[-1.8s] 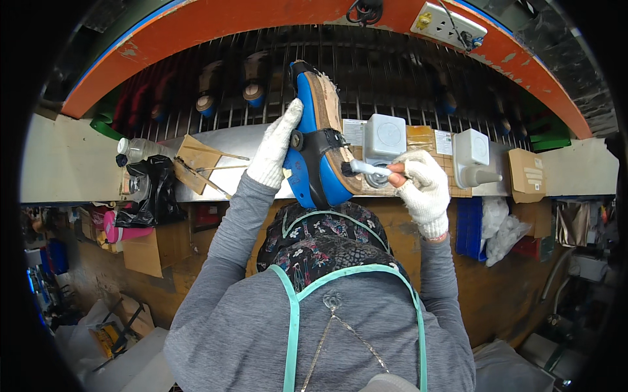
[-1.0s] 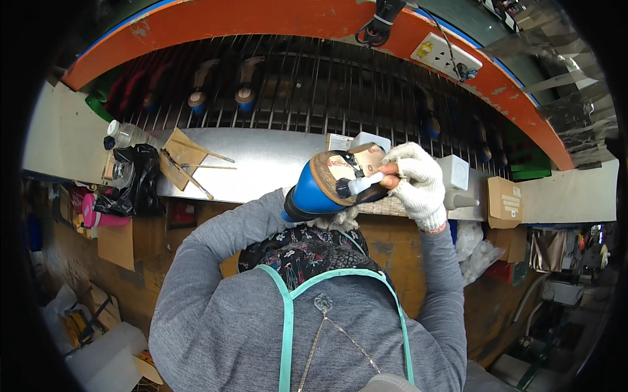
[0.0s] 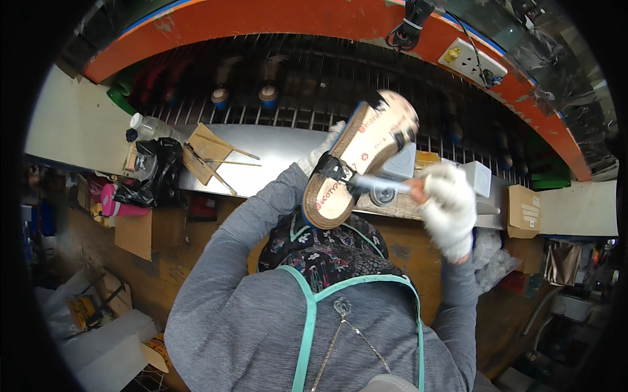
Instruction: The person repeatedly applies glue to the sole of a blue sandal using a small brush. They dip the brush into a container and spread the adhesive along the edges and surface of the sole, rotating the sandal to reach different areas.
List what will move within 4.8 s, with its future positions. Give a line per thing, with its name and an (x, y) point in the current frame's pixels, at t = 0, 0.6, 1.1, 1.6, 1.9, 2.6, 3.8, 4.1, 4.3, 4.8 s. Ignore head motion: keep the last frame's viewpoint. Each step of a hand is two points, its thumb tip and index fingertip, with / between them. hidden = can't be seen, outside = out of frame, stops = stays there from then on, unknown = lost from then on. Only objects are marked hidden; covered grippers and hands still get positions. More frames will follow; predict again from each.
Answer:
small white glue brush: (379, 184) (413, 108) (423, 162) (448, 191) (438, 180) hidden (411, 207) (392, 203) (391, 197) (390, 205)
black-strapped sandal on blue last: (357, 160) (343, 151) (339, 124) (344, 97) (342, 105) (355, 98) stops
wide-strapped sandal on blue last: (452, 127) (452, 127) (452, 127) (452, 127) (452, 127) (451, 120) (347, 198) (288, 155) (226, 134) (210, 149)
left hand: (344, 126)/(369, 133) (313, 129)/(347, 136) (324, 122)/(341, 127) (332, 105)/(348, 114) (331, 116)/(346, 118) (298, 158)/(316, 159) (342, 217)/(353, 200) (243, 168)/(256, 113) (211, 180)/(206, 116) (238, 138)/(225, 124)
right hand: (411, 195)/(415, 192) (427, 131)/(434, 132) (431, 183)/(433, 182) (449, 207)/(447, 209) (440, 195)/(439, 197) (436, 123)/(452, 125) (412, 222)/(411, 219) (397, 216)/(398, 219) stops

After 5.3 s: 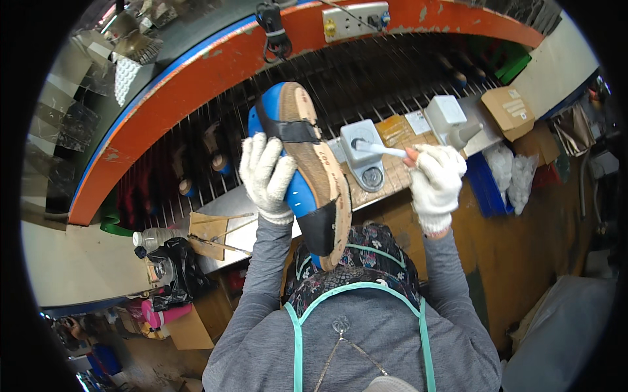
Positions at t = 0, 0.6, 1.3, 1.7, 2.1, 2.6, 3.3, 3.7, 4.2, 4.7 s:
small white glue brush: (381, 149) (360, 131) (362, 115) (370, 125) (370, 130) (376, 166) (344, 130) (341, 131) (351, 158) (360, 179)
wide-strapped sandal on blue last: (306, 171) (316, 167) (318, 163) (328, 158) (330, 151) (315, 147) (305, 154) (299, 151) (300, 145) (303, 144)
left hand: (298, 167)/(293, 161) (322, 174)/(326, 170) (325, 172)/(329, 164) (328, 169)/(334, 162) (327, 164)/(332, 155) (315, 157)/(316, 149) (306, 161)/(313, 156) (301, 156)/(303, 150) (294, 151)/(293, 141) (296, 148)/(291, 140)
right hand: (407, 163)/(410, 157) (377, 147)/(378, 141) (392, 125)/(391, 112) (398, 129)/(404, 119) (404, 132)/(408, 120) (399, 169)/(398, 155) (380, 145)/(384, 133) (377, 138)/(377, 125) (381, 162)/(382, 150) (387, 177)/(388, 167)

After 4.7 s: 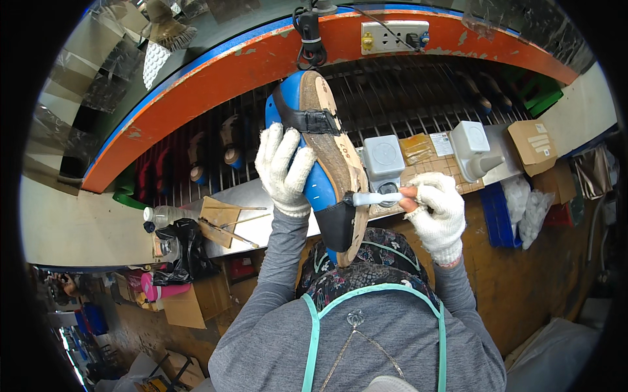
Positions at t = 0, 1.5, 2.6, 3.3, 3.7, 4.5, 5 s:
small white glue brush: (375, 198) (372, 208) (384, 198) (376, 178) (375, 158) (396, 169) (409, 184)
wide-strapped sandal on blue last: (324, 163) (327, 176) (336, 173) (359, 178) (368, 173) (374, 187) (346, 197)
left hand: (317, 158)/(314, 151) (322, 167)/(308, 148) (328, 166)/(317, 143) (365, 187)/(346, 158) (379, 224)/(379, 189) (382, 242)/(393, 201) (356, 240)/(363, 202)
right hand: (401, 200)/(404, 191) (389, 225)/(393, 218) (401, 213)/(406, 205) (391, 187)/(393, 176) (391, 162)/(392, 151) (407, 163)/(405, 153) (419, 195)/(419, 193)

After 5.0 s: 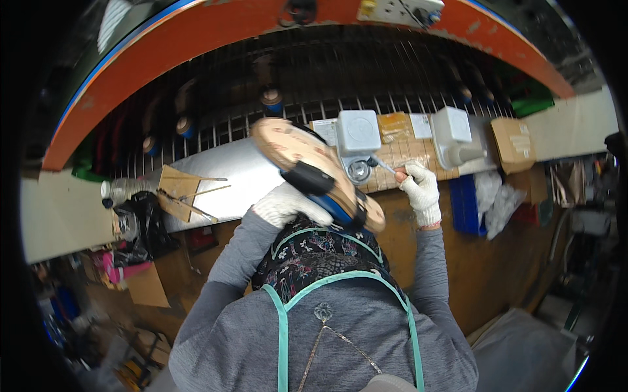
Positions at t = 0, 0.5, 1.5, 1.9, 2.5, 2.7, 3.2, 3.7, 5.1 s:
small white glue brush: (384, 166) (368, 173) (355, 144) (345, 121) (343, 120) (345, 132) (350, 121) (328, 169) (332, 180)
wide-strapped sandal on blue last: (316, 176) (250, 178) (320, 152) (319, 161) (315, 158) (315, 156) (312, 158) (300, 163) (295, 154)
left hand: (325, 225)/(334, 182) (226, 165)/(265, 153) (291, 127)/(318, 122) (306, 144)/(319, 137) (297, 134)/(319, 134) (293, 127)/(321, 127) (273, 117)/(313, 116) (265, 132)/(293, 125) (269, 115)/(290, 113)
right hand: (394, 179)/(394, 176) (380, 185)/(382, 185) (376, 163)/(383, 153) (367, 145)/(373, 136) (369, 132)/(372, 123) (374, 141)/(376, 131) (371, 148)/(372, 142) (349, 187)/(355, 180) (354, 188)/(356, 179)

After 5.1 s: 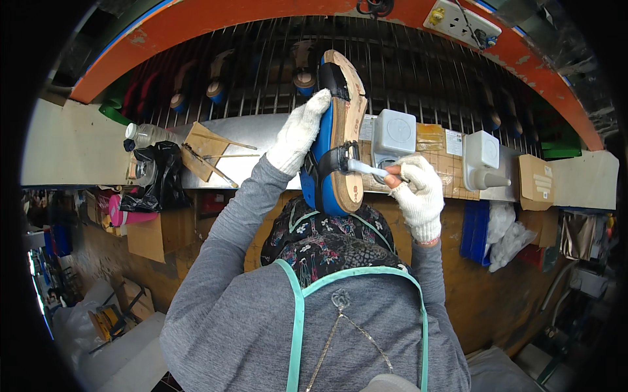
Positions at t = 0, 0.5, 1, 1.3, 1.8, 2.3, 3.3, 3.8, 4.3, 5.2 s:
small white glue brush: (367, 169) (376, 159) (373, 182) (364, 165) (372, 166) (373, 156) (375, 173) (344, 182) (421, 88) (453, 173)
wide-strapped sandal on blue last: (337, 135) (339, 144) (320, 148) (316, 147) (321, 149) (330, 155) (359, 199) (329, 117) (372, 136) (379, 72)
left hand: (322, 92)/(340, 97) (321, 96)/(338, 105) (317, 108)/(321, 114) (314, 109)/(320, 116) (312, 92)/(332, 106) (358, 120)/(381, 121) (349, 171)/(369, 168) (291, 81)/(343, 83) (318, 107)/(360, 111) (348, 68)/(373, 74)
right hand: (385, 181)/(390, 173) (392, 178)/(391, 173) (394, 195)/(397, 189) (388, 182)/(392, 174) (389, 177)/(391, 168) (392, 159)/(392, 146) (398, 161)/(395, 147) (379, 191)/(384, 187) (440, 115)/(446, 115) (454, 188)/(452, 186)

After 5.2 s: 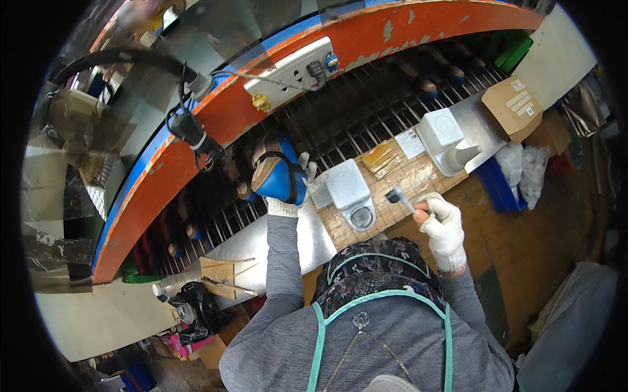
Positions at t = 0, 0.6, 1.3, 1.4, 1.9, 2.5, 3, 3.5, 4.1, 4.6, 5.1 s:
small white glue brush: (404, 201) (429, 191) (424, 111) (416, 80) (412, 83) (407, 87) (390, 205) (376, 214) (376, 215) (381, 217) (353, 216)
wide-strapped sandal on blue last: (277, 171) (296, 138) (312, 137) stops
thin-strapped sandal with blue mark: (425, 85) (425, 85) (425, 85) (425, 85) (416, 97) (399, 118) (319, 256) (196, 289) (201, 304) (217, 297) (265, 268)
left hand: (269, 163)/(292, 151) (290, 140)/(304, 136) (282, 179)/(298, 173) (274, 201)/(288, 195) (281, 307)/(289, 300) (287, 227)/(302, 217) (327, 276)/(333, 245) (216, 286)/(183, 274) (208, 302)/(189, 286) (200, 308)/(183, 283) (263, 249)/(250, 246)
right hand: (412, 217)/(411, 212) (435, 206)/(432, 206) (438, 127)/(434, 136) (427, 94)/(430, 103) (412, 97)/(419, 83) (406, 114)/(416, 111) (388, 231)/(393, 223) (390, 224)/(394, 222) (387, 222)/(391, 222) (390, 221)/(390, 224) (383, 227)/(383, 225)

